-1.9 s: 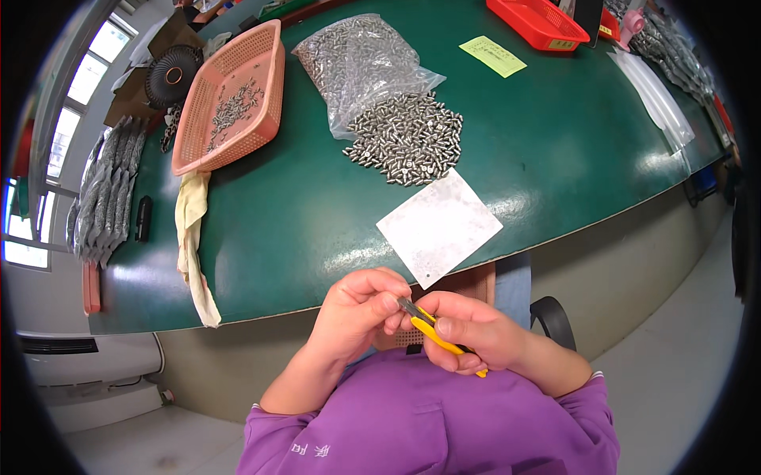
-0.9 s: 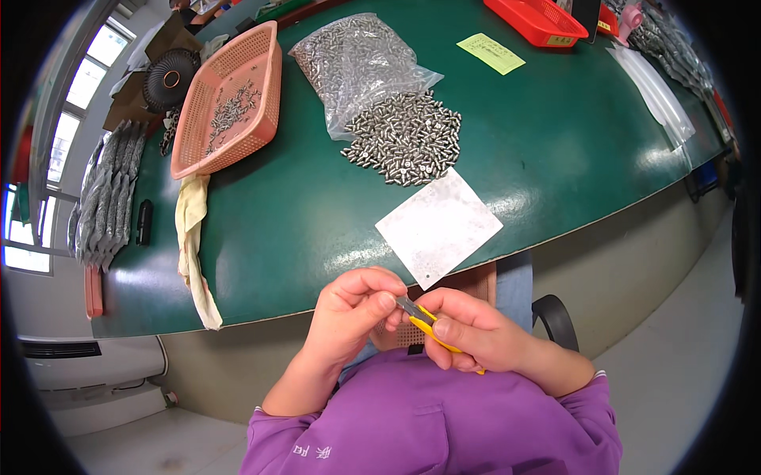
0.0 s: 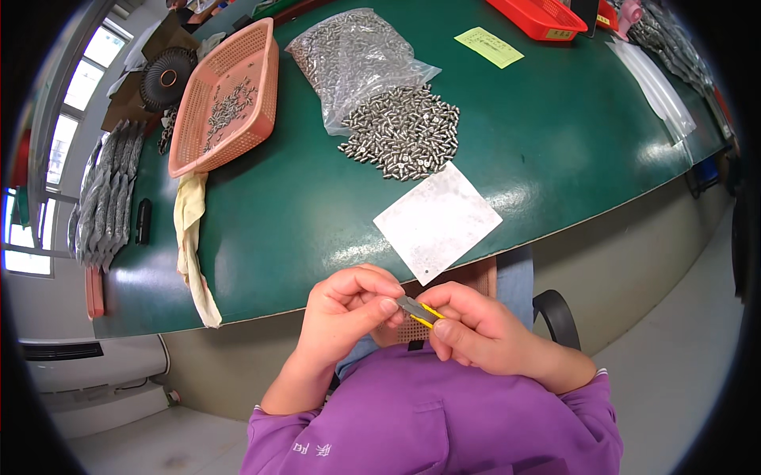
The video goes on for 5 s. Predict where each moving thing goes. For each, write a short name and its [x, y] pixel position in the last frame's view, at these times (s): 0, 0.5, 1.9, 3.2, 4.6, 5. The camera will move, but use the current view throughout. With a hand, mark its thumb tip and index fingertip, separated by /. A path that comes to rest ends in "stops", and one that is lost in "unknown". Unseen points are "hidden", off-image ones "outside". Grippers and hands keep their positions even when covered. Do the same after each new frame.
yellow utility knife: [433, 318] [435, 335] [430, 317] [511, 285] [482, 296] [481, 292]
left hand: [388, 304]/[392, 292] [391, 308]/[393, 300] [386, 292]/[391, 283] [326, 166]/[328, 152] [447, 325]/[450, 312] [447, 324]/[449, 313]
right hand: [433, 326]/[411, 305] [432, 327]/[400, 326] [433, 317]/[407, 309] [527, 277]/[479, 262] [457, 321]/[453, 298] [459, 318]/[455, 294]

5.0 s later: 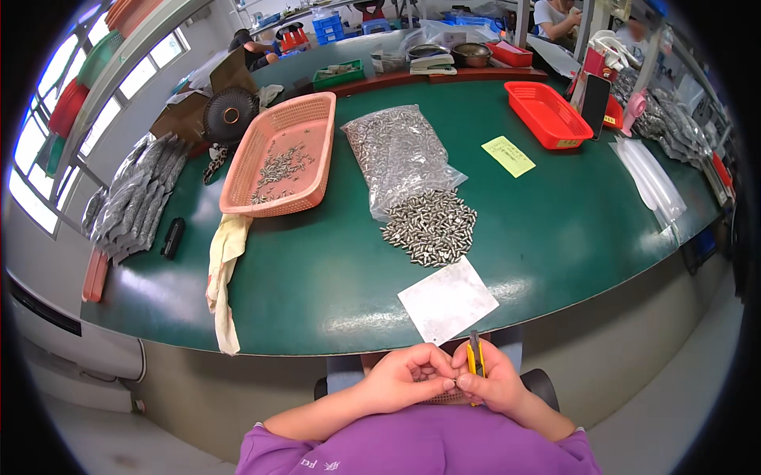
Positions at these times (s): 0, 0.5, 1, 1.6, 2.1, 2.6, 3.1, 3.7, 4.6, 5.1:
yellow utility knife: [476, 361] [474, 363] [472, 366] [471, 362] [484, 346] [469, 357] [448, 350] hidden hidden [489, 342]
small metal pin: [455, 381] [454, 384] [450, 385] [451, 380] [441, 366] [423, 328] [419, 328] [422, 331] [423, 332] hidden
left hand: [444, 385]/[448, 375] [444, 386]/[447, 378] [441, 387]/[442, 379] [441, 383]/[443, 375] [433, 369]/[433, 358] [415, 334]/[415, 327] [409, 333]/[412, 325] [413, 334]/[412, 328] [415, 337]/[412, 332] [407, 348]/[412, 337]
right hand: [456, 380]/[454, 361] [454, 381]/[453, 364] [450, 385]/[448, 367] [451, 379]/[448, 361] [477, 357]/[463, 336] [461, 365]/[458, 329] [450, 364]/[445, 329] [449, 370]/[444, 335] [452, 369]/[439, 335] [479, 357]/[480, 319]

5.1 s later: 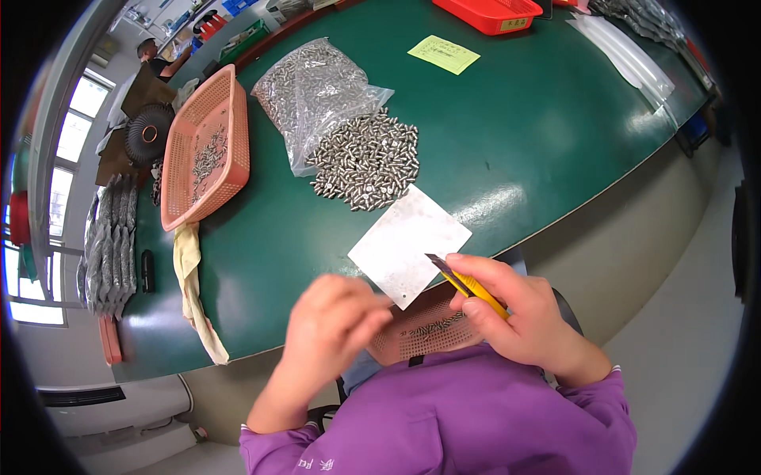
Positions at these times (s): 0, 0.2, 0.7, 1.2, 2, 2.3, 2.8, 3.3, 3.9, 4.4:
yellow utility knife: [467, 286] [462, 297] [459, 295] [442, 301] hidden hidden [421, 303] [436, 300] [456, 294] [460, 294]
left hand: [379, 309]/[379, 295] [345, 226]/[345, 214] [338, 247]/[334, 238] [390, 288]/[385, 279] [380, 291]/[375, 284] [382, 291]/[376, 285] [383, 288]/[375, 285] [385, 290]/[377, 286] [358, 249]/[356, 235] [351, 236]/[348, 226]
right hand: [462, 306]/[447, 261] [458, 311]/[441, 270] [455, 309]/[436, 269] [444, 313]/[422, 279] [435, 321]/[409, 285] [437, 321]/[407, 284] [434, 318]/[410, 284] [435, 320]/[408, 284] [453, 308]/[435, 268] [458, 309]/[440, 269]

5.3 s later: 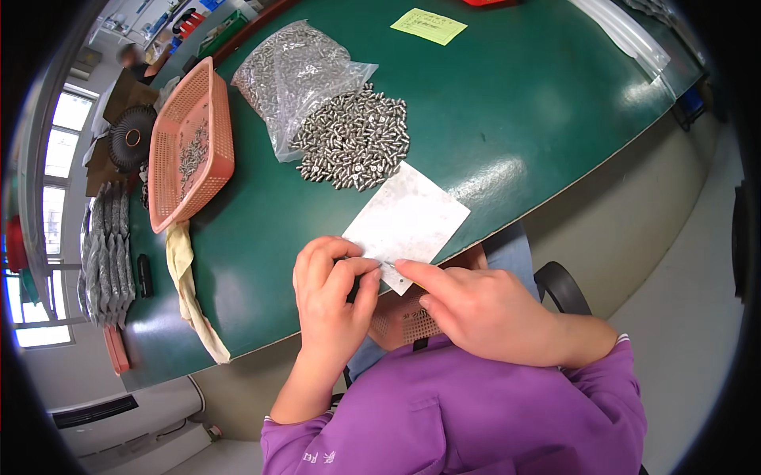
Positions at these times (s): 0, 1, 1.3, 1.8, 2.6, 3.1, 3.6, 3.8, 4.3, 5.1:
yellow utility knife: hidden hidden [436, 280] [449, 280] hidden hidden [452, 275] [451, 285] [449, 275] hidden
small metal pin: [382, 266] [383, 266] [402, 303] hidden hidden hidden hidden hidden hidden hidden
left hand: [368, 273]/[367, 266] [373, 275]/[368, 270] [383, 301]/[385, 285] [335, 192]/[329, 186] [375, 272]/[370, 267] [378, 271]/[371, 268] [348, 242]/[344, 232] [326, 191]/[322, 181] [370, 255]/[367, 245] [373, 278]/[370, 274]
right hand: [431, 302]/[405, 266] [431, 306]/[397, 271] [439, 297]/[414, 258] [448, 296]/[425, 256] [432, 302]/[406, 266] [433, 304]/[403, 270] [454, 291]/[431, 249] [451, 302]/[428, 260] [451, 291]/[428, 249] [435, 308]/[407, 272]

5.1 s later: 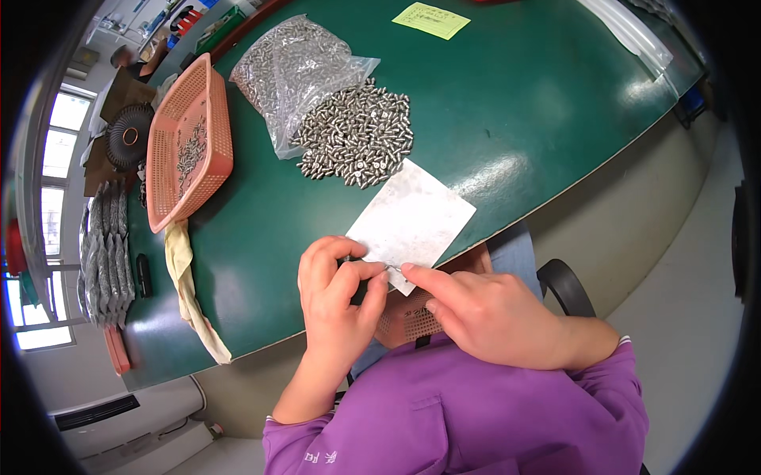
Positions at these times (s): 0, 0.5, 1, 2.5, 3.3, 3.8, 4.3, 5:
yellow utility knife: hidden hidden hidden [428, 284] [449, 279] [464, 275] [470, 274] [437, 282]
left hand: [375, 276]/[372, 272] [376, 276]/[371, 272] [359, 227]/[355, 216] [374, 274]/[371, 266] [376, 274]/[370, 273] [363, 198]/[359, 190] [352, 202]/[346, 197] [378, 272]/[376, 261]
right hand: [438, 306]/[410, 270] [439, 308]/[408, 273] [461, 285]/[440, 241] [438, 301]/[412, 264] [434, 304]/[404, 268] [463, 289]/[441, 247] [465, 288]/[445, 245] [444, 300]/[419, 262]

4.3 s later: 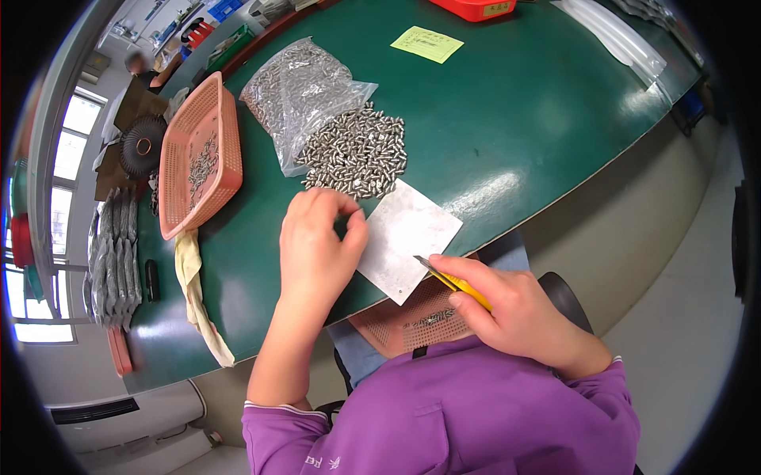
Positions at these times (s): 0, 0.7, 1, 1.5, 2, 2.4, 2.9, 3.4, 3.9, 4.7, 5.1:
yellow utility knife: [459, 284] [430, 292] [420, 301] [417, 300] [415, 299] [443, 285] [445, 284] [429, 293] [434, 289] [443, 282] [442, 288]
small metal pin: hidden hidden hidden hidden hidden hidden hidden [383, 275] [382, 279] [404, 309] hidden
left hand: [352, 218]/[347, 213] [376, 282]/[374, 272] [372, 287]/[368, 280] [373, 287]/[366, 286] [378, 292]/[373, 288] [345, 216]/[339, 207] [334, 229]/[330, 219] [374, 282]/[373, 274] [373, 286]/[368, 281] [392, 309]/[388, 298] [340, 208]/[330, 205]
right hand: [455, 298]/[435, 257] [437, 310]/[412, 273] [431, 316]/[405, 281] [425, 321]/[399, 282] [429, 314]/[403, 283] [442, 297]/[423, 258] [446, 300]/[424, 262] [432, 306]/[413, 271] [423, 316]/[398, 281] [442, 294]/[421, 254] [442, 303]/[420, 263]

